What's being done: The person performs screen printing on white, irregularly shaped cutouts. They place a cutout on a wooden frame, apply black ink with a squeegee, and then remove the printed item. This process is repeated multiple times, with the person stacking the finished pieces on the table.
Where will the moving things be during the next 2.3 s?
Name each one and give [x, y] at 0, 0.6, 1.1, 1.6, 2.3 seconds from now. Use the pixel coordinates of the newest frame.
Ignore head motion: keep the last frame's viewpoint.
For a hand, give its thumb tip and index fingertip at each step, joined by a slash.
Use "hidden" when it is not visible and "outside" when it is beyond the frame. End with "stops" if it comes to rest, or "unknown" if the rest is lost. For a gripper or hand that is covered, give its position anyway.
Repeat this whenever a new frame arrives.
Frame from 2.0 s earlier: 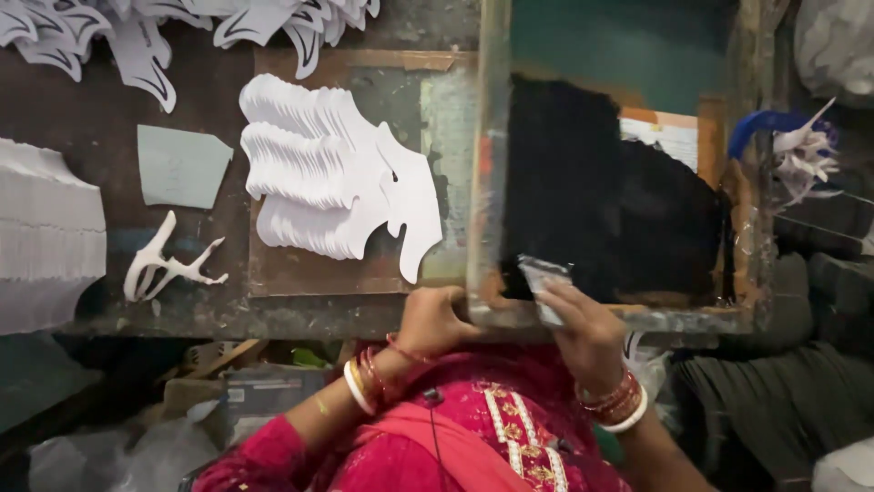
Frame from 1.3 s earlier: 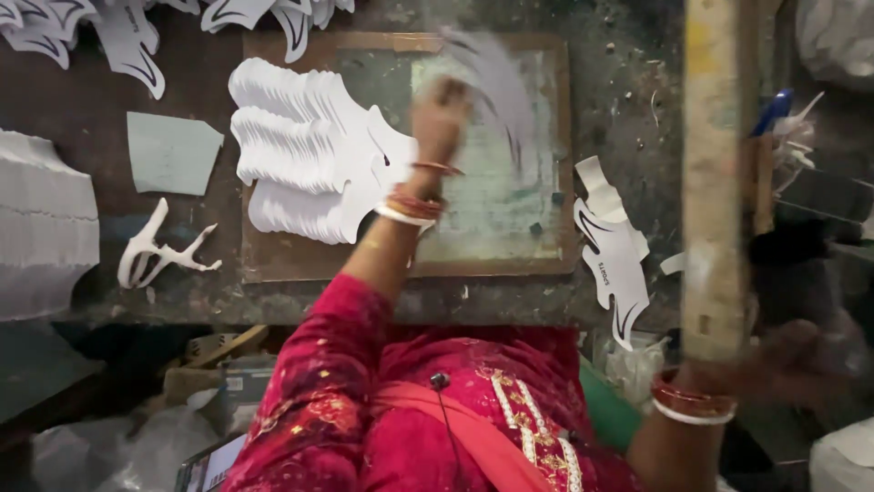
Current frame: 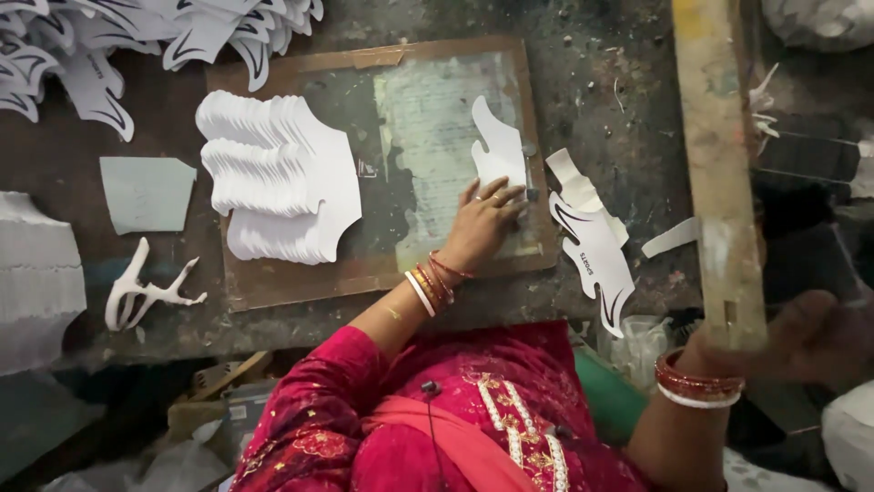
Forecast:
wooden screen printing frame: [724, 157] [584, 134] [580, 144] [732, 167] [788, 203]
small squeegee: hidden [490, 135] [511, 277] hidden hidden
white cutout: [500, 157] hidden hidden [506, 176] [506, 176]
left hand: [514, 224]/[526, 207] [464, 311]/[434, 303] [464, 321]/[435, 309] [490, 305]/[494, 290] [505, 320]/[489, 318]
right hand: [821, 296]/[832, 300] [498, 149]/[494, 135] [525, 300]/[503, 278] [798, 331]/[842, 322] [860, 311]/[848, 266]

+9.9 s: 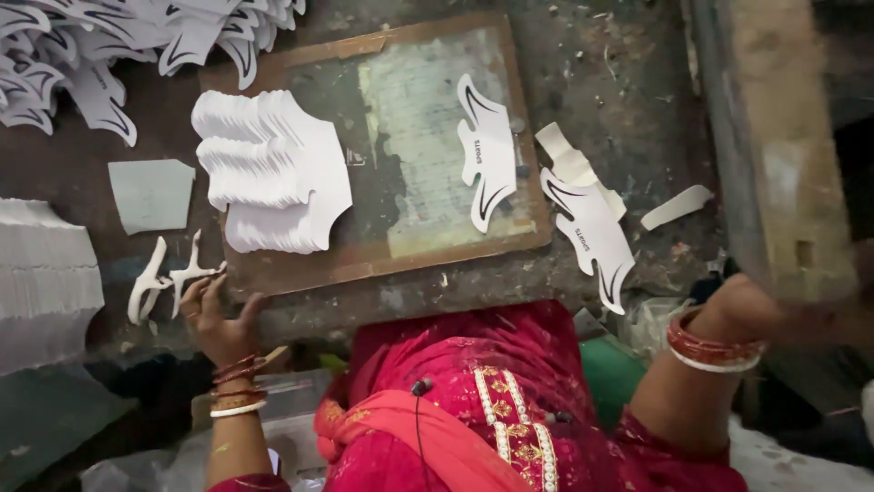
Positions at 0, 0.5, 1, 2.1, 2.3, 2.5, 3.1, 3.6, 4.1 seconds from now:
wooden screen printing frame: [785, 137] [705, 129] [741, 101] [789, 48] [816, 58] [800, 69] [807, 111] [805, 112] [655, 93]
white cutout: [489, 152] [489, 152] [489, 152] [486, 116] outside hidden hidden hidden hidden
white cutout: hidden hidden hidden hidden hidden [339, 154] [488, 101] [509, 122] [510, 144]
left hand: [261, 293]/[224, 276] [217, 295]/[216, 288] [218, 301]/[218, 285] [459, 84]/[457, 83] [348, 72]/[338, 75] [375, 208]/[362, 188] [501, 153]/[513, 136] [514, 184]/[534, 166] [534, 295]/[545, 290]
right hand: [845, 261]/[862, 236] [852, 235]/outside [850, 239]/outside [823, 217]/outside [862, 228]/[869, 188] [847, 225]/[839, 180] [828, 240]/outside [863, 241]/outside [717, 232]/[730, 217]

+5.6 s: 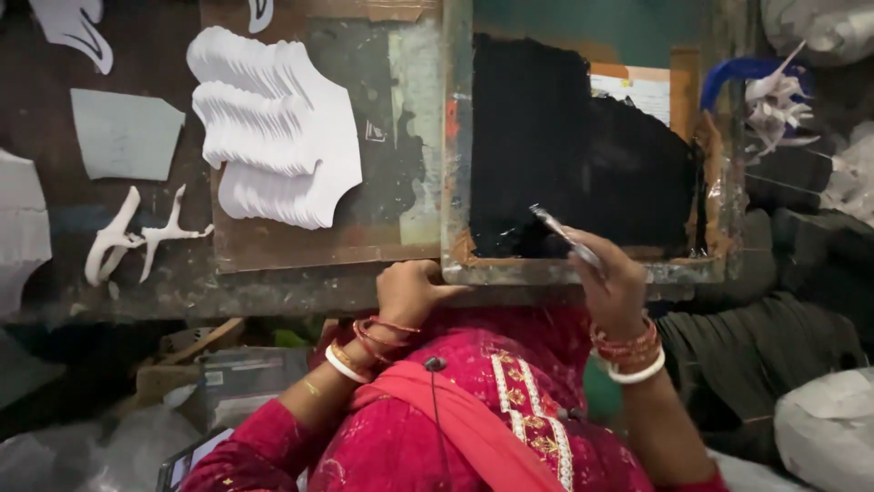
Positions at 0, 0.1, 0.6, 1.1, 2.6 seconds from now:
wooden screen printing frame: [591, 126] [602, 124] [796, 174] [797, 203] [791, 202]
left hand: [470, 289]/[437, 282] [482, 296]/[468, 281] [469, 315]/[449, 309] [529, 319]/[537, 308] [549, 281]/[565, 263]
right hand: [564, 253]/[563, 230] [580, 260]/[583, 241] [788, 292]/[838, 303] [795, 303]/[839, 328] [795, 313]/[835, 353]

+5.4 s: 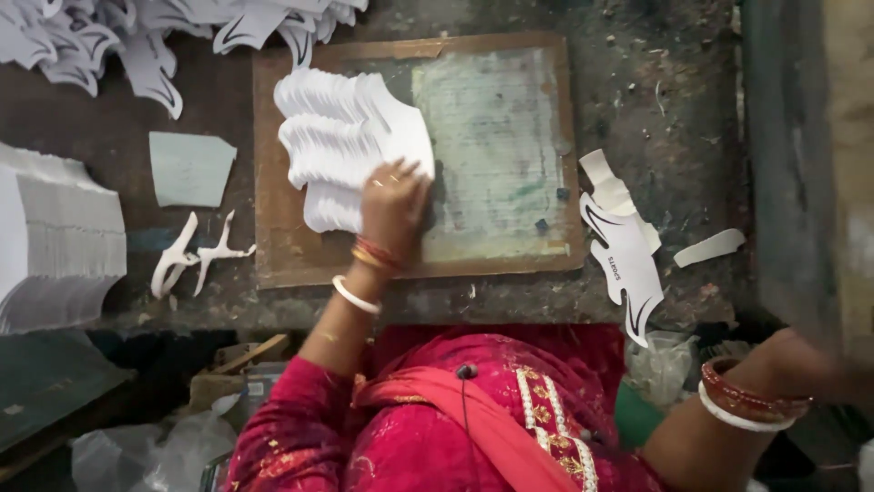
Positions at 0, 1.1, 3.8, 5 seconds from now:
wooden screen printing frame: [822, 164] [736, 160] [804, 157] [753, 170]
white cutout: [407, 139] [532, 161] hidden hidden
white cutout: hidden hidden [405, 151] [542, 152]
left hand: [427, 181]/[422, 174] [556, 298]/[566, 277] [424, 198]/[413, 171] [543, 220]/[560, 205]
right hand: [848, 281]/[866, 278] [834, 288]/outside [813, 283]/[845, 272] [863, 285]/outside

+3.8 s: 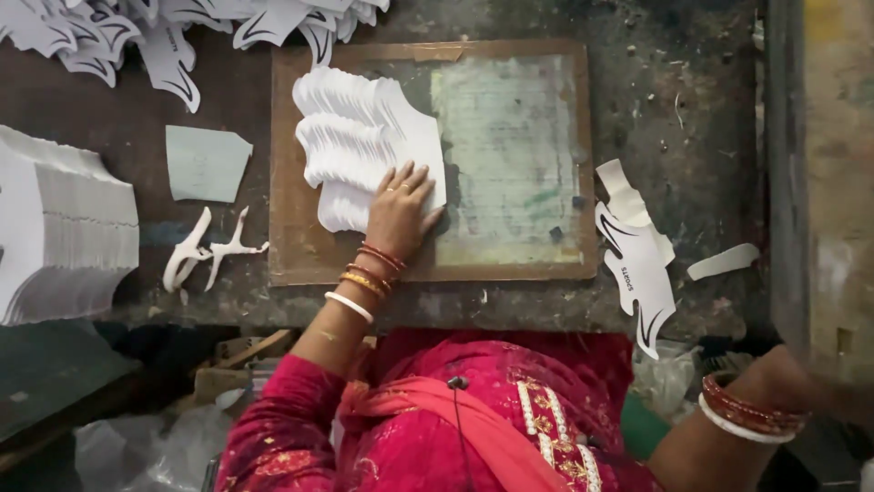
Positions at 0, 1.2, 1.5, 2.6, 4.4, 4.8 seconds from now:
wooden screen printing frame: [826, 178] [774, 188] [683, 154] [636, 155] [812, 183] [820, 198]
small squeegee: hidden outside [687, 266] [542, 185] hidden hidden
white cutout: [421, 153] [558, 160] [544, 170] hidden hidden hidden
white cutout: hidden hidden hidden [424, 160] [510, 168] [553, 154]
left hand: [436, 201]/[427, 172] [554, 227]/[572, 213] [529, 285]/[530, 293] [493, 314]/[463, 301] [520, 223]/[523, 208] [548, 211]/[569, 193]
right hand: [830, 306]/[863, 297] outside [674, 280]/[685, 265] [543, 198]/[535, 182] [813, 311]/outside outside

